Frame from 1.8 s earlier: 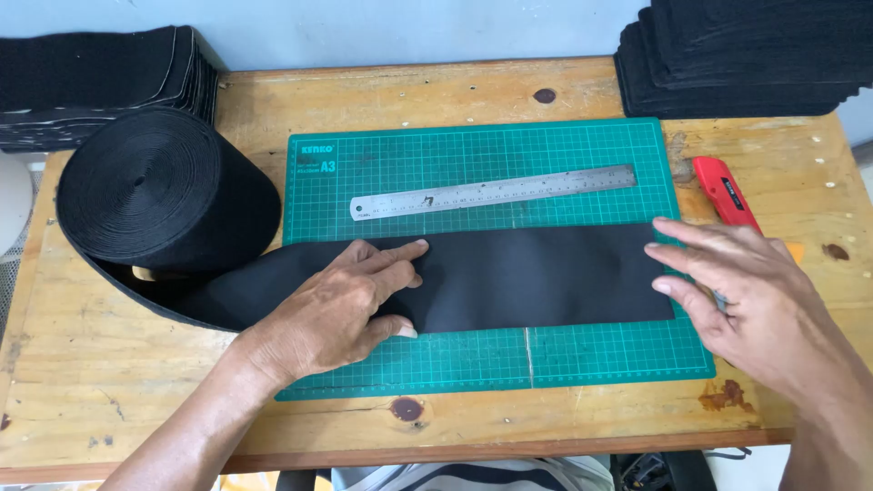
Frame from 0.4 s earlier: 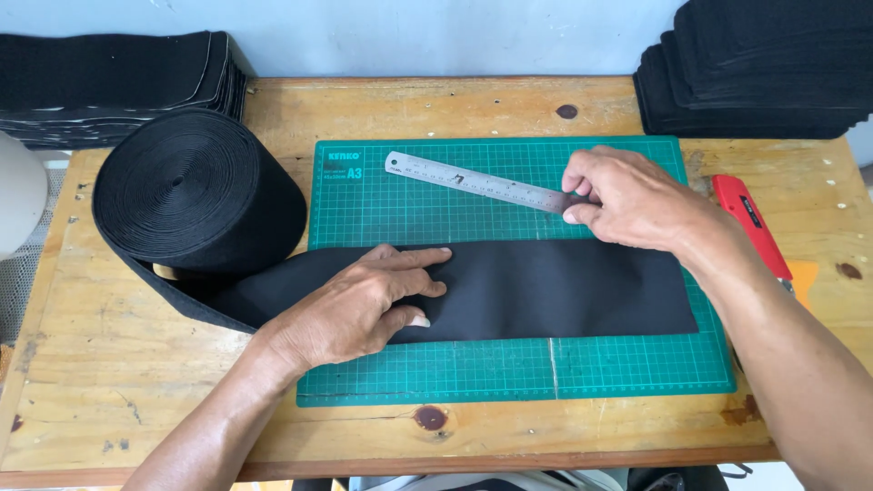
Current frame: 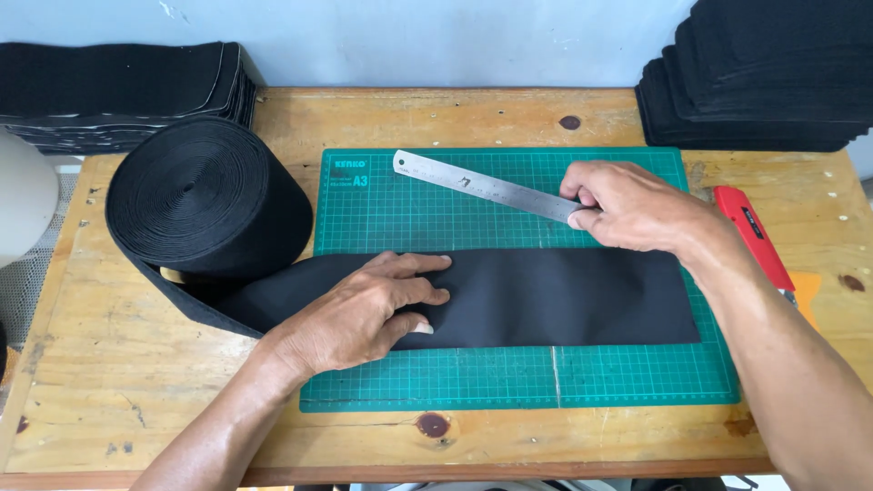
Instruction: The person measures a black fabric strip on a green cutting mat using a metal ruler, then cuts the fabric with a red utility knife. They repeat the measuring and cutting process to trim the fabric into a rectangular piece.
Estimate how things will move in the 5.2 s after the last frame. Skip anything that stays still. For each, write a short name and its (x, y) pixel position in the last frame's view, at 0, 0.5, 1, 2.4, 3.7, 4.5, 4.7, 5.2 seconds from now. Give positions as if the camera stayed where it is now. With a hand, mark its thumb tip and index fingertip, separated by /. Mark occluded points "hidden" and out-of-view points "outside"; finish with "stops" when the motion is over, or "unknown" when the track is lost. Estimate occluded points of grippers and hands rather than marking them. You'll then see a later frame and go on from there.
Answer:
metal ruler: (502, 192) (488, 275) (450, 283) (438, 287) (441, 291) stops
left hand: (423, 321)/(447, 305) (425, 323)/(447, 300) (419, 323)/(423, 297) (438, 349)/(442, 261) (441, 345)/(446, 266) (439, 347)/(444, 267) (439, 342)/(444, 266) (317, 250)/(343, 185)
right hand: (581, 216)/(573, 209) (515, 285)/(499, 256) (475, 333)/(470, 295) (594, 329)/(614, 291) (596, 329)/(616, 290) (466, 331)/(448, 305) (447, 340)/(447, 307) (451, 340)/(447, 309)

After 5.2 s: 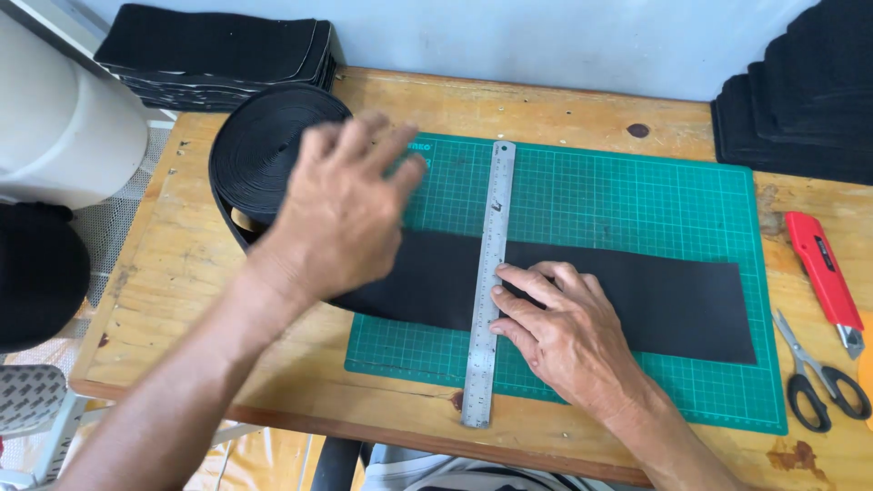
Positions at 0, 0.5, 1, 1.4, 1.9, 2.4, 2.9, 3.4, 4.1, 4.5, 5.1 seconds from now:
roll of black fabric: (266, 150) (243, 190) (192, 166) (210, 132) stops
left hand: (382, 219)/(415, 160) (316, 149)/(247, 84) (230, 155)/(144, 84) (300, 122)/(192, 44) (447, 267)/(432, 250) (494, 290)/(507, 261) (490, 328)/(498, 262) (488, 339)/(497, 260) (487, 346)/(495, 264) stops
right hand: (494, 324)/(495, 293) (494, 324)/(497, 291) (495, 326)/(498, 294) (495, 323)/(498, 290) (494, 322)/(499, 291) (495, 323)/(503, 297) (497, 329)/(497, 289) (498, 397)/(528, 297) (470, 439)/(518, 318) (474, 429)/(516, 319) (472, 440)/(517, 319)

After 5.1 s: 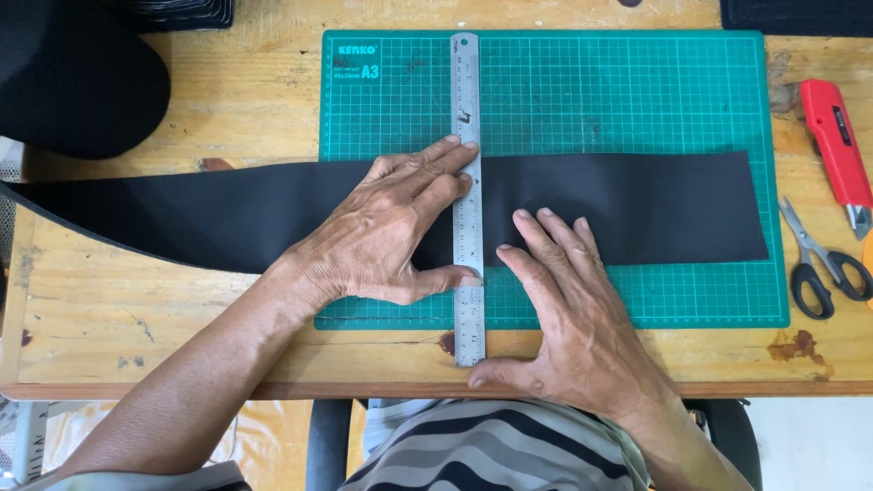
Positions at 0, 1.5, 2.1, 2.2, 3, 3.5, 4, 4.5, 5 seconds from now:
right hand: (463, 383)/(500, 247) (469, 374)/(470, 294) (468, 387)/(490, 295) (466, 387)/(493, 297) (467, 383)/(502, 291) (473, 380)/(480, 316) stops

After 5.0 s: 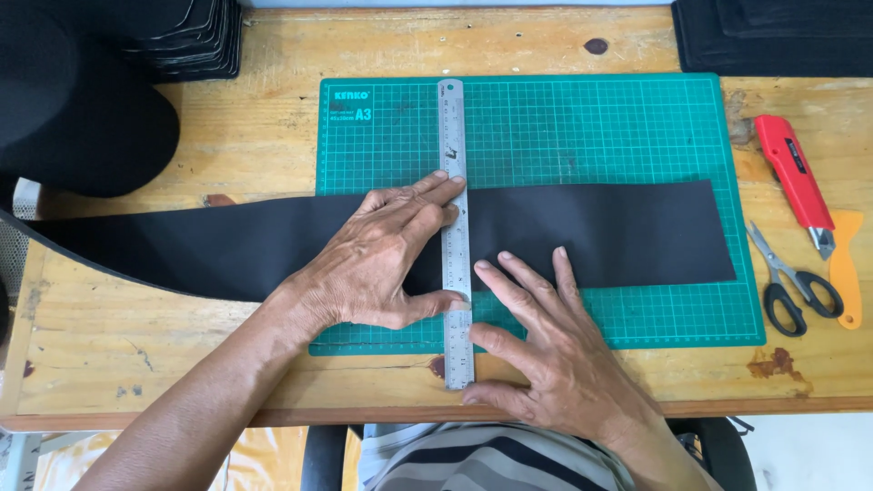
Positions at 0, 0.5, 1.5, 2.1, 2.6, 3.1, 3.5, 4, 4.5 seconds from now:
right hand: (460, 400)/(469, 339) (463, 409)/(486, 320) (460, 398)/(481, 311) (460, 395)/(481, 314) (462, 395)/(464, 330) (462, 398)/(464, 337) stops

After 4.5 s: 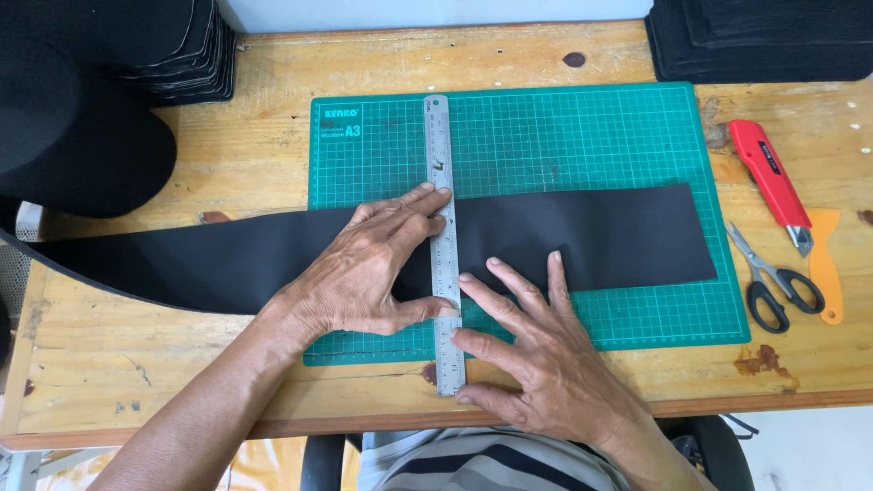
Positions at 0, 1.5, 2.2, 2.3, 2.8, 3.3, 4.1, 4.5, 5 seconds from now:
red utility knife: (771, 183) (771, 183) (771, 183) (771, 183) (771, 183) outside (512, 236) (495, 247) (478, 266)
left hand: (450, 311)/(444, 229) (450, 316)/(441, 229) (454, 289)/(451, 228) (448, 286)/(450, 230) (447, 284)/(449, 230) (444, 287)/(444, 232) stops
right hand: (454, 396)/(454, 348) (453, 405)/(466, 325) (468, 384)/(475, 328) (528, 335)/(531, 299) (811, 197)/(820, 185) (832, 145)/(847, 126) (487, 238)/(480, 204) (475, 242)/(460, 205) (457, 257)/(439, 217)

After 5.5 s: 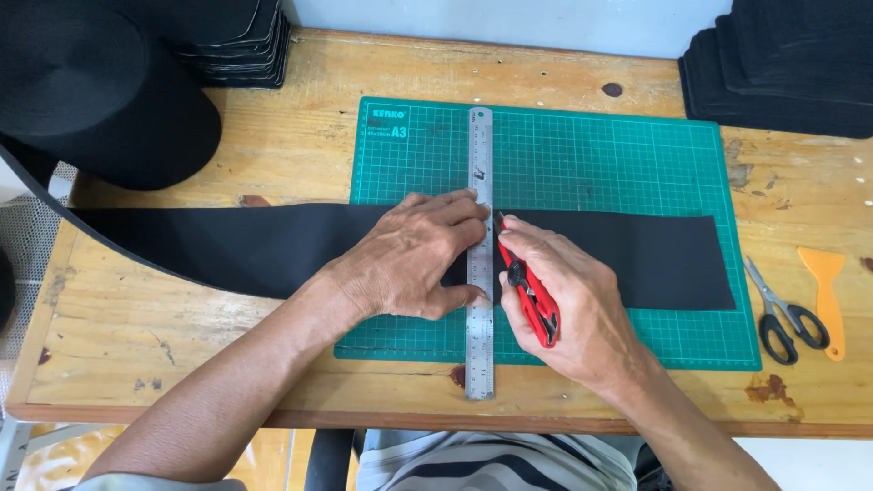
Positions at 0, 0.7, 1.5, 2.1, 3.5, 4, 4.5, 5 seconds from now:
red utility knife: (528, 286) (533, 316) (535, 265) (527, 286) (530, 364) (533, 402) (551, 272) (530, 271)
right hand: (502, 276)/(495, 238) (504, 305)/(503, 265) (504, 256)/(507, 216) (496, 279)/(499, 239) (499, 349)/(502, 306) (499, 386)/(503, 340) (518, 263)/(524, 221) (504, 263)/(506, 220)

